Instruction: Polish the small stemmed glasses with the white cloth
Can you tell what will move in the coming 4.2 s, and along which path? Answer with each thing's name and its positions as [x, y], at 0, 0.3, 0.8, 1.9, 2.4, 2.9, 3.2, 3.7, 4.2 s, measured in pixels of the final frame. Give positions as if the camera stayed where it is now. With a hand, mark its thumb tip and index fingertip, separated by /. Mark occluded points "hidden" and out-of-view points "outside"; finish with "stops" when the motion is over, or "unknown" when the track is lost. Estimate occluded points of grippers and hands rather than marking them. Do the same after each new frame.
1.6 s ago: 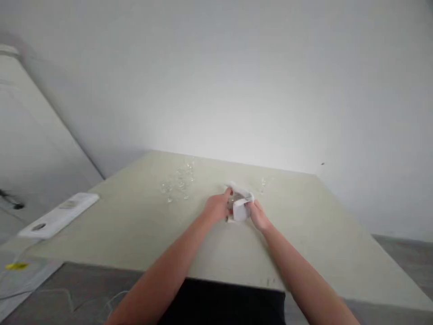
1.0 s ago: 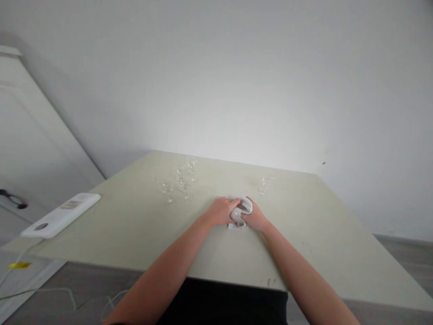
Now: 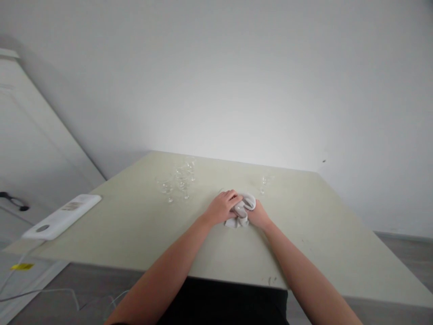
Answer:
white cloth: [242, 210] [242, 212] [251, 200] [239, 222] [245, 222] [243, 221] [238, 209] [238, 225] [243, 253]
small clear stemmed glass: [235, 207] [236, 207] [229, 189] [233, 194] [235, 195] [232, 193] [227, 187] [229, 190] [238, 198]
left hand: [239, 213]/[243, 200] [241, 214]/[246, 198] [239, 197]/[230, 182] [235, 193]/[235, 186] [231, 189]/[233, 185] [229, 189]/[231, 183] [221, 183]/[221, 175] [233, 192]/[227, 176] [247, 208]/[240, 193]
right hand: [241, 209]/[238, 204] [241, 208]/[237, 204] [253, 195]/[246, 193] [236, 207]/[235, 210] [240, 205]/[236, 209] [242, 199]/[239, 201] [244, 195]/[236, 199] [236, 209]/[235, 209] [234, 248]/[230, 250]

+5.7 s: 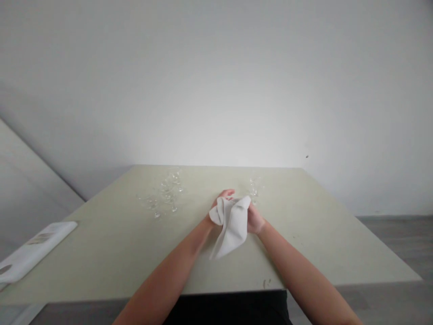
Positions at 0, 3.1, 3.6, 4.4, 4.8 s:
small clear stemmed glass: [172, 199] [198, 195] [220, 209] stops
left hand: [232, 197]/[233, 192] [207, 195]/[200, 190] [220, 206]/[222, 205] stops

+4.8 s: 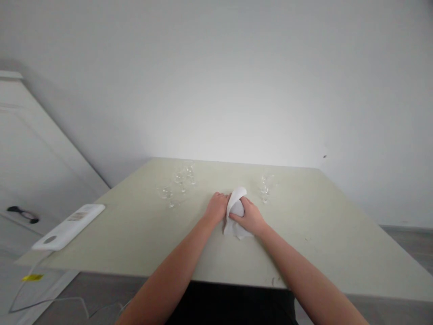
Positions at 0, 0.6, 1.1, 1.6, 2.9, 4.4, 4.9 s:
white cloth: [236, 213] [241, 228] [241, 226] [242, 226] [242, 222] [244, 227] [245, 228]
small clear stemmed glass: [228, 203] [233, 207] [231, 206] [232, 207] [232, 204] [235, 208] [235, 209]
right hand: [233, 213]/[235, 203] [241, 199]/[238, 205] [240, 202]/[237, 206] [238, 204]/[237, 205] [239, 201]/[238, 200] [240, 210]/[236, 209] [238, 212]/[237, 211]

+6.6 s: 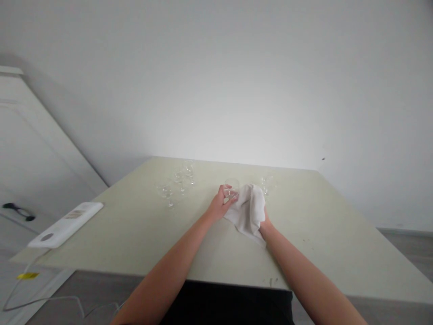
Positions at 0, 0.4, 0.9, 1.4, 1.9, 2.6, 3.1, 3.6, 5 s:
white cloth: hidden [237, 212] [239, 220] [239, 223] [242, 225] [242, 216] [237, 224] [239, 237] [246, 264]
small clear stemmed glass: [231, 192] [232, 197] [230, 193] [228, 193] [231, 194] [229, 191] [227, 189] [224, 190] [267, 203]
left hand: [236, 199]/[232, 188] [240, 202]/[236, 191] [234, 195]/[232, 190] [232, 192]/[230, 185] [232, 193]/[231, 187] [224, 189]/[228, 182] [230, 191]/[226, 180] [229, 190]/[224, 178] [254, 225]/[264, 218]

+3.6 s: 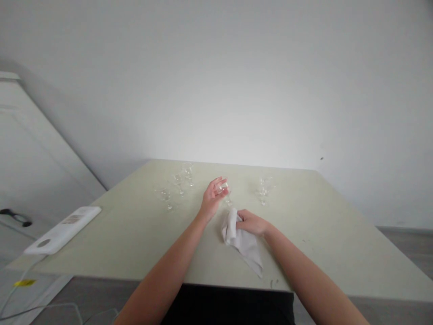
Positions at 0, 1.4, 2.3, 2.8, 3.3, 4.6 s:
white cloth: [239, 238] [246, 265] [233, 233] hidden hidden [238, 230]
small clear stemmed glass: [224, 191] [266, 203] stops
small clear stemmed glass: [189, 174] [189, 174] [189, 174] [201, 177] [227, 201] [229, 205]
left hand: [229, 191]/[223, 180] [254, 227]/[264, 219] unknown
right hand: [232, 229]/[230, 229] [239, 269]/[232, 264] [241, 200]/[230, 216] unknown

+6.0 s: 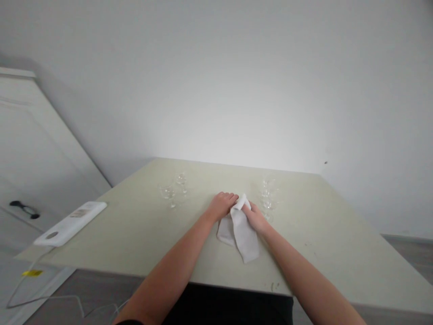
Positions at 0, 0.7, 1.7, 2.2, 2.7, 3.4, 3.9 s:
right hand: [238, 206]/[237, 205] [236, 212]/[238, 202] [244, 200]/[239, 206] [238, 216]/[236, 196] [238, 213]/[237, 205] [242, 215]/[238, 217] [242, 214]/[238, 218]

